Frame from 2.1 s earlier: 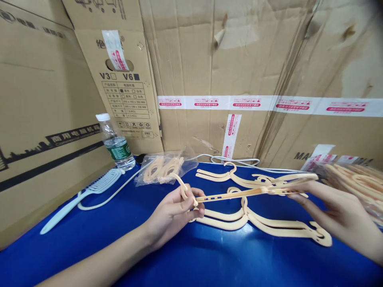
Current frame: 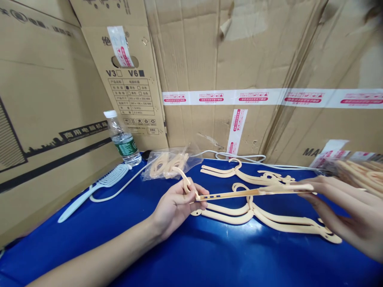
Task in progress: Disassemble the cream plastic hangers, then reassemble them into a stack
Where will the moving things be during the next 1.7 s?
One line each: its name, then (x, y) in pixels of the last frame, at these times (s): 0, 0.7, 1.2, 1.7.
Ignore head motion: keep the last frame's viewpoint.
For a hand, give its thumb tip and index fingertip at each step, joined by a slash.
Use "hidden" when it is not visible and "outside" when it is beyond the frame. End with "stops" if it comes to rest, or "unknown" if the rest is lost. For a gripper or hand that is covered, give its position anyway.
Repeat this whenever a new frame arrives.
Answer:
cream plastic folding hanger: (259, 191) (253, 197) (248, 170) (252, 203)
right hand: (308, 198)/(298, 190) (303, 206)/(289, 191) (298, 201)/(288, 191) (306, 227)/(310, 236)

